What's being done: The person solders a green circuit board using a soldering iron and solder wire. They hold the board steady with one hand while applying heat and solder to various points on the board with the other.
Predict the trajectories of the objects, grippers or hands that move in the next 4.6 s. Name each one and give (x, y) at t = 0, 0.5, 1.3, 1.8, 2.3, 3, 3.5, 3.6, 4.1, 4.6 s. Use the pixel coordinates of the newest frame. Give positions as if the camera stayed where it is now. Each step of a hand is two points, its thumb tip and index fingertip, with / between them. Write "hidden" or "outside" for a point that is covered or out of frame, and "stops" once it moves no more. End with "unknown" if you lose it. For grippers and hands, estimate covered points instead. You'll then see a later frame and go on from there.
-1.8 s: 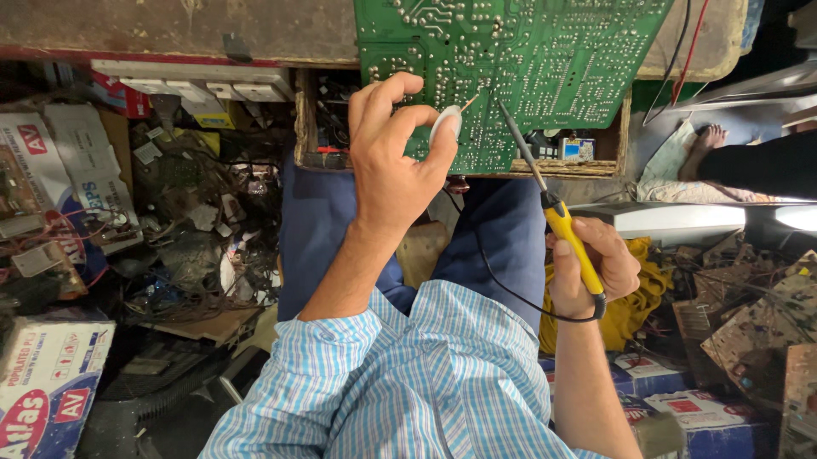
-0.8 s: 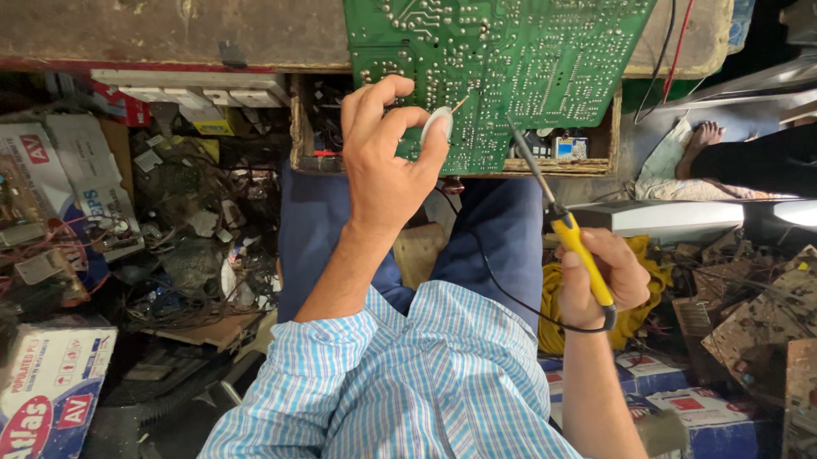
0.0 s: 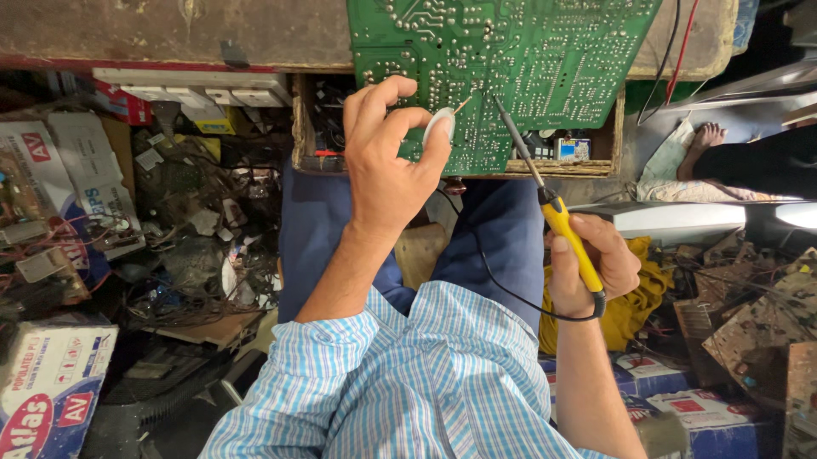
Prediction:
yellow soldering iron: (555, 215) (556, 214) (561, 211) (580, 213) (563, 206) (552, 201) (553, 202) (556, 202) (582, 222) (569, 216)
right hand: (563, 235)/(577, 220) (559, 232)/(576, 221) (564, 233)/(583, 220) (584, 237)/(603, 221) (572, 229)/(582, 210) (564, 221)/(571, 198) (565, 224)/(574, 200) (575, 227)/(583, 202) (598, 247)/(608, 226) (581, 239)/(592, 221)

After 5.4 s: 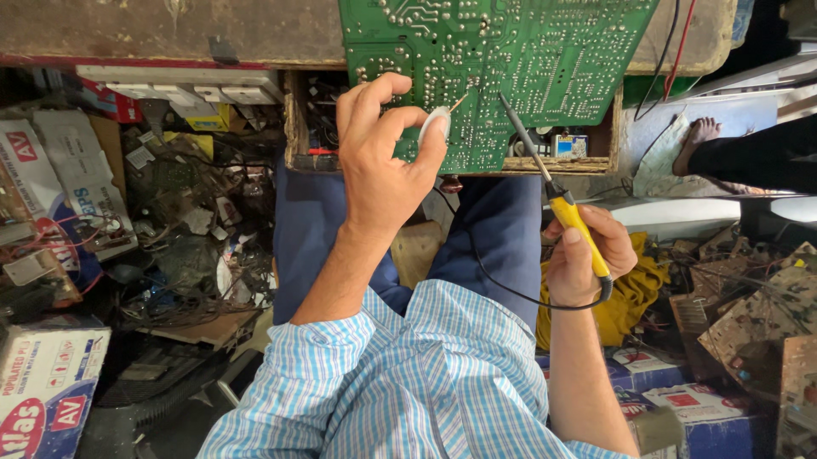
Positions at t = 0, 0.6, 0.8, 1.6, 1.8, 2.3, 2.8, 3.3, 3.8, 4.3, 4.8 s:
yellow soldering iron: (563, 209) (565, 209) (565, 208) (567, 213) (565, 213) (565, 214) (609, 221) (563, 219) (559, 213) (557, 213) (567, 224)
right hand: (575, 230)/(585, 213) (578, 231)/(588, 212) (582, 232)/(592, 212) (581, 236)/(589, 217) (578, 236)/(586, 218) (578, 235)/(586, 218) (621, 251)/(636, 229) (574, 243)/(589, 226) (568, 236)/(581, 221) (565, 236)/(579, 219) (577, 249)/(594, 230)

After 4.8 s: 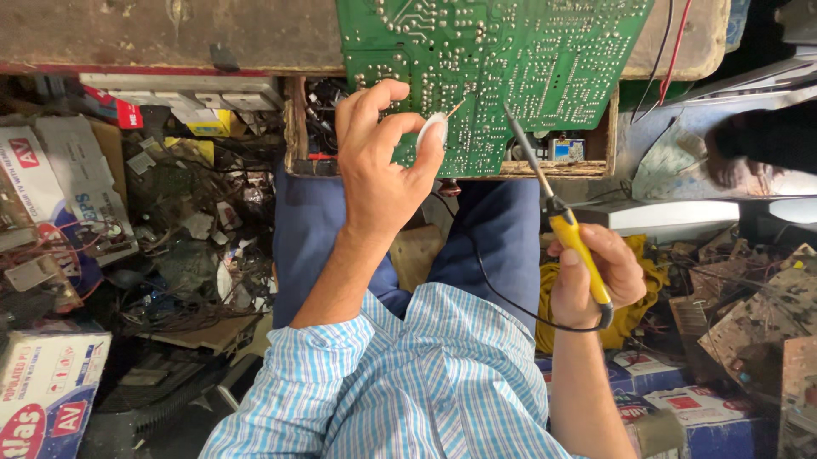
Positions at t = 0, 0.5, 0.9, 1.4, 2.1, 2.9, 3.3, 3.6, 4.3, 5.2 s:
yellow soldering iron: (563, 226) (559, 221) (238, 16) (219, 8) (578, 247) (534, 235) (526, 231) (524, 230) (521, 228) (528, 230)
small white solder spool: (431, 131) (403, 136) (197, 183) (212, 179) (402, 152) (408, 157) stops
left hand: (440, 126)/(422, 127) (402, 132)/(385, 129) (194, 179)/(200, 171) (206, 176)/(217, 170) (403, 146)/(393, 137) (419, 153)/(398, 148) stops
right hand: (573, 251)/(590, 232) (568, 241)/(583, 219) (263, 39)/(269, 16) (251, 36)/(257, 15) (583, 273)/(601, 258) (542, 256)/(554, 243) (536, 251)/(545, 238) (535, 250)/(543, 235) (532, 249)/(541, 235) (540, 251)/(548, 236)

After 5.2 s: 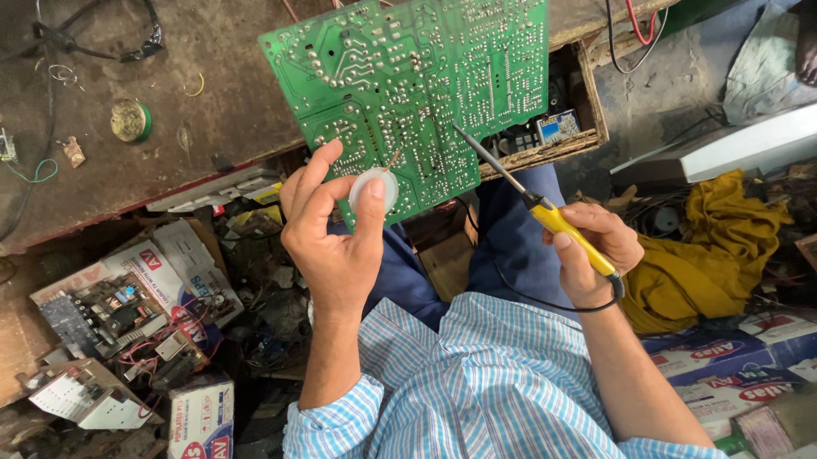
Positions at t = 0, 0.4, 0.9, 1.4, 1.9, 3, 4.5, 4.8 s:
yellow soldering iron: (544, 214) (542, 210) (543, 213) (578, 203) (550, 211) (567, 201) (540, 222) (546, 231)
right hand: (563, 234)/(569, 215) (558, 230)/(564, 211) (559, 233)/(567, 213) (594, 226)/(603, 205) (566, 230)/(574, 212) (583, 225)/(591, 203) (556, 239)/(563, 224) (562, 249)/(569, 234)

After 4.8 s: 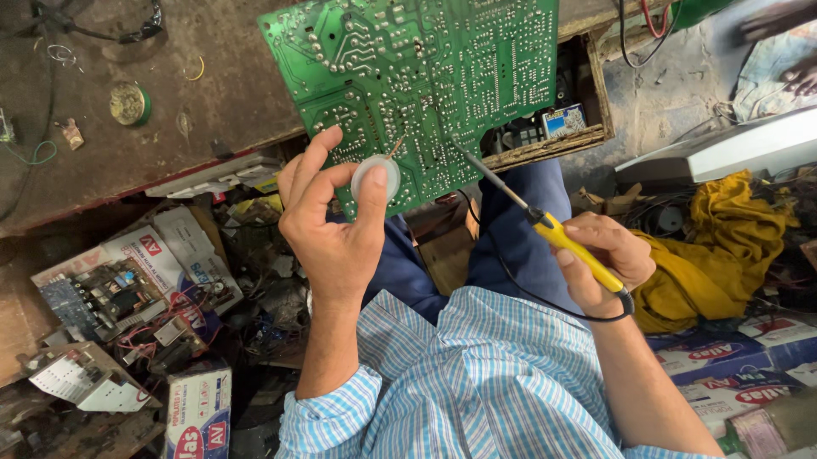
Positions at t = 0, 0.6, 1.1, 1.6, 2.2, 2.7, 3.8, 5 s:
yellow soldering iron: (548, 227) (541, 220) (538, 219) (583, 215) (544, 240) (544, 223) (532, 204) (541, 192)
right hand: (564, 246)/(571, 231) (555, 237)/(563, 221) (554, 237)/(561, 221) (594, 239)/(607, 220) (560, 258)/(568, 244) (561, 241)/(569, 225) (548, 222)/(556, 206) (560, 213)/(563, 193)

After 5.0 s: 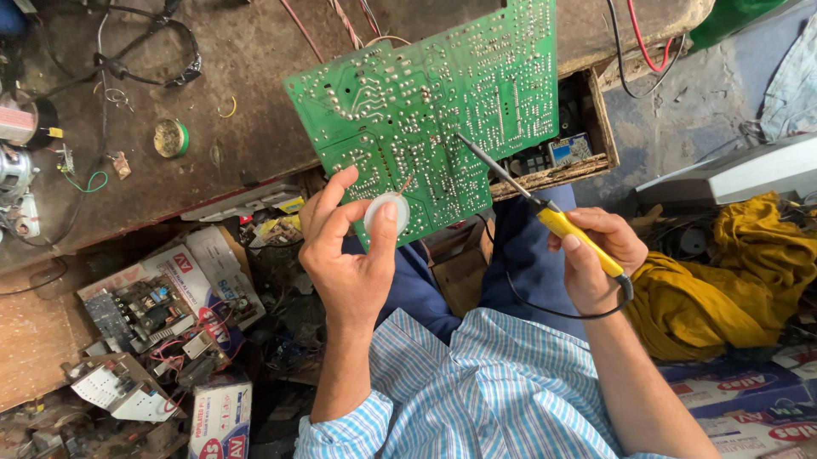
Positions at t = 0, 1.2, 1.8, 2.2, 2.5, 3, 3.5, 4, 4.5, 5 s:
yellow soldering iron: (553, 218) (643, 228) (649, 231) (431, 178) (232, 142) (361, 211) (618, 251) (604, 236) (611, 239) (598, 264)
small white solder spool: (386, 215) (386, 205) (402, 218) (362, 202) (278, 257) (299, 250) (185, 166) (143, 140) (134, 115) (375, 169)
left hand: (391, 207)/(377, 206) (389, 198)/(373, 197) (408, 213)/(394, 208) (352, 198)/(360, 187) (274, 255)/(282, 250) (297, 253)/(300, 243) (183, 162)/(180, 165) (139, 124)/(137, 129) (129, 93)/(129, 108) (390, 159)/(369, 154)
right hand: (572, 239)/(574, 220) (666, 251)/(668, 233) (677, 257)/(676, 244) (441, 194)/(448, 173) (245, 150)/(243, 133) (375, 234)/(382, 211) (630, 285)/(651, 267) (612, 267)/(630, 255) (624, 269)/(641, 257) (611, 294)/(631, 273)

